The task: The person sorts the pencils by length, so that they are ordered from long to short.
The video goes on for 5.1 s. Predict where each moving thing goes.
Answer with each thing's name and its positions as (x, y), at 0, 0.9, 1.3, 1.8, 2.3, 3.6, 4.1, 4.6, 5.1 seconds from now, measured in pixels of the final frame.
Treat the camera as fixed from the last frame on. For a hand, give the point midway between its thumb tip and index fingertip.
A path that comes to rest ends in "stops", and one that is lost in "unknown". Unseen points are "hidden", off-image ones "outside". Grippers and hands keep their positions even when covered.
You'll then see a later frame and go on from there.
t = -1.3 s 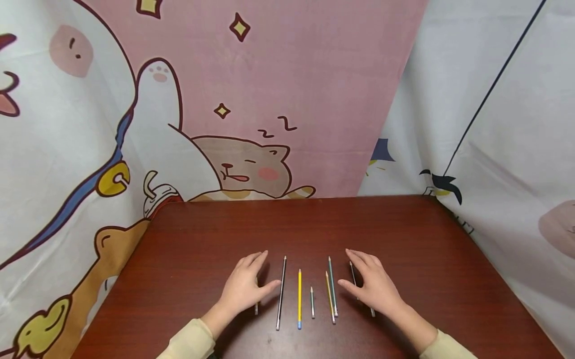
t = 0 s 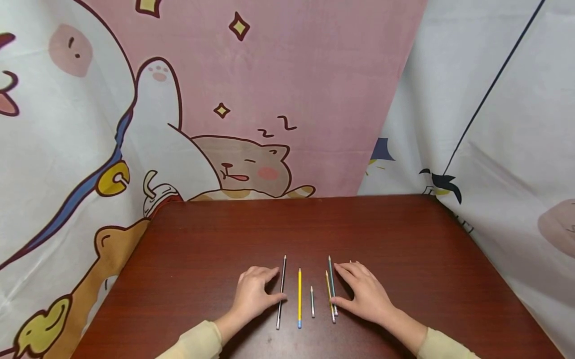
long black pencil: (281, 292) (281, 287) (279, 280) (276, 271) (277, 267) (276, 261) (273, 257) (269, 247) (264, 243)
long teal pencil: (332, 285) (333, 279) (332, 269) (332, 258) (332, 251) (333, 249) (333, 244) (316, 238) (295, 238)
left hand: (288, 284) (288, 281) (287, 276) (285, 270) (285, 265) (283, 259) (280, 253) (274, 244) (269, 239)
right hand: (340, 284) (339, 281) (339, 274) (339, 263) (339, 256) (339, 249) (340, 244) (323, 237) (301, 237)

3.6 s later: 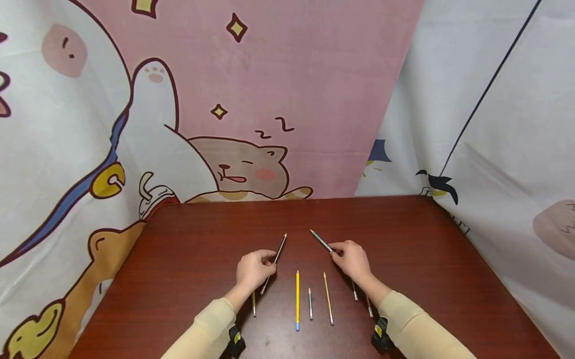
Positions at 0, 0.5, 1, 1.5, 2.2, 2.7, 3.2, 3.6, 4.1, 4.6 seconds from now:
long black pencil: (274, 263) (271, 259) (267, 249) (262, 245) (254, 244) (251, 242) stops
long teal pencil: (331, 250) (331, 245) (314, 239) (292, 239) (279, 242) (276, 242) (272, 242) stops
left hand: (281, 261) (278, 255) (272, 246) (267, 241) (260, 240) stops
right hand: (337, 250) (338, 245) (320, 238) (299, 238) (285, 241) (282, 243) (278, 244) (278, 244) (274, 247) (274, 249)

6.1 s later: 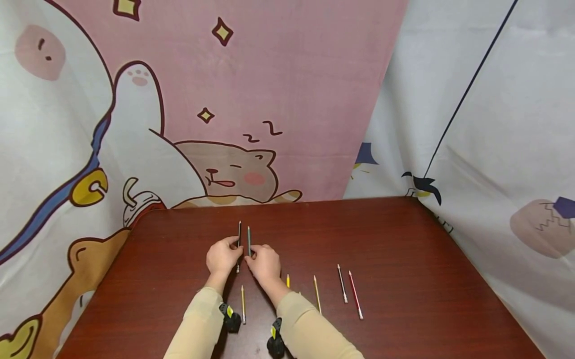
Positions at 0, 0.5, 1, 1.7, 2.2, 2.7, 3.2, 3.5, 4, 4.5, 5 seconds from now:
short black pencil with white eraser: (342, 283) (342, 283) (342, 283) (342, 283) (342, 283) (342, 283) (342, 283) (342, 283) (342, 283) (342, 283) (333, 273)
left hand: (245, 243) (245, 243) (246, 243) (245, 242) (240, 243) (236, 251) (240, 259) (249, 262) (274, 274) (291, 289) (296, 293)
right hand: (254, 253) (253, 254) (252, 254) (253, 254) (255, 256) (263, 256) (285, 259) (304, 262) (325, 271) (326, 288) (327, 293)

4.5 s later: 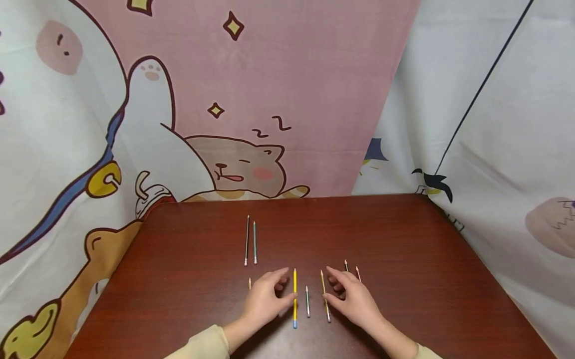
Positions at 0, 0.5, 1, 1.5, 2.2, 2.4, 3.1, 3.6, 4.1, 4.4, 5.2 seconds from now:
thick yellow pencil with blue end: (295, 298) (295, 298) (295, 298) (293, 296) (291, 289) (290, 288) (292, 288) (289, 285) (283, 277) (280, 269) (269, 244)
thin yellow pencil: (325, 296) (325, 296) (325, 296) (326, 292) (329, 289) (329, 289) (330, 290) (329, 285) (328, 282) (325, 277) (320, 263)
left hand: (298, 283) (303, 287) (304, 290) (302, 289) (299, 285) (298, 285) (300, 287) (296, 283) (290, 275) (287, 267) (275, 242)
right hand: (333, 283) (334, 288) (330, 290) (331, 288) (334, 287) (334, 286) (334, 285) (334, 283) (333, 281) (331, 276) (326, 262)

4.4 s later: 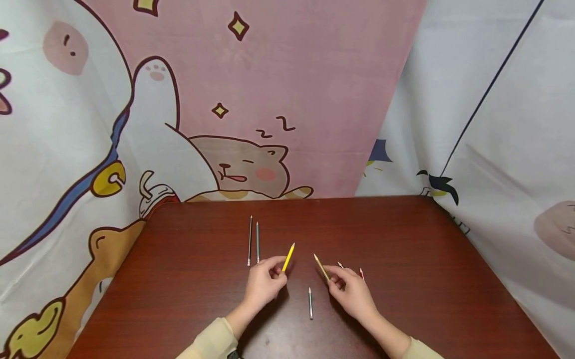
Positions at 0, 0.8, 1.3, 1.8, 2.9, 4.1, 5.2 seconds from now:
thick yellow pencil with blue end: (283, 270) (272, 244) (266, 242) stops
thin yellow pencil: (329, 279) (323, 265) (321, 264) (316, 263) (298, 248) (292, 247) (281, 244)
left hand: (290, 268) (278, 243) (272, 237) (271, 240) (270, 242) (272, 242) (265, 237)
right hand: (334, 278) (330, 264) (327, 262) (322, 261) (304, 246) (297, 244) (288, 241)

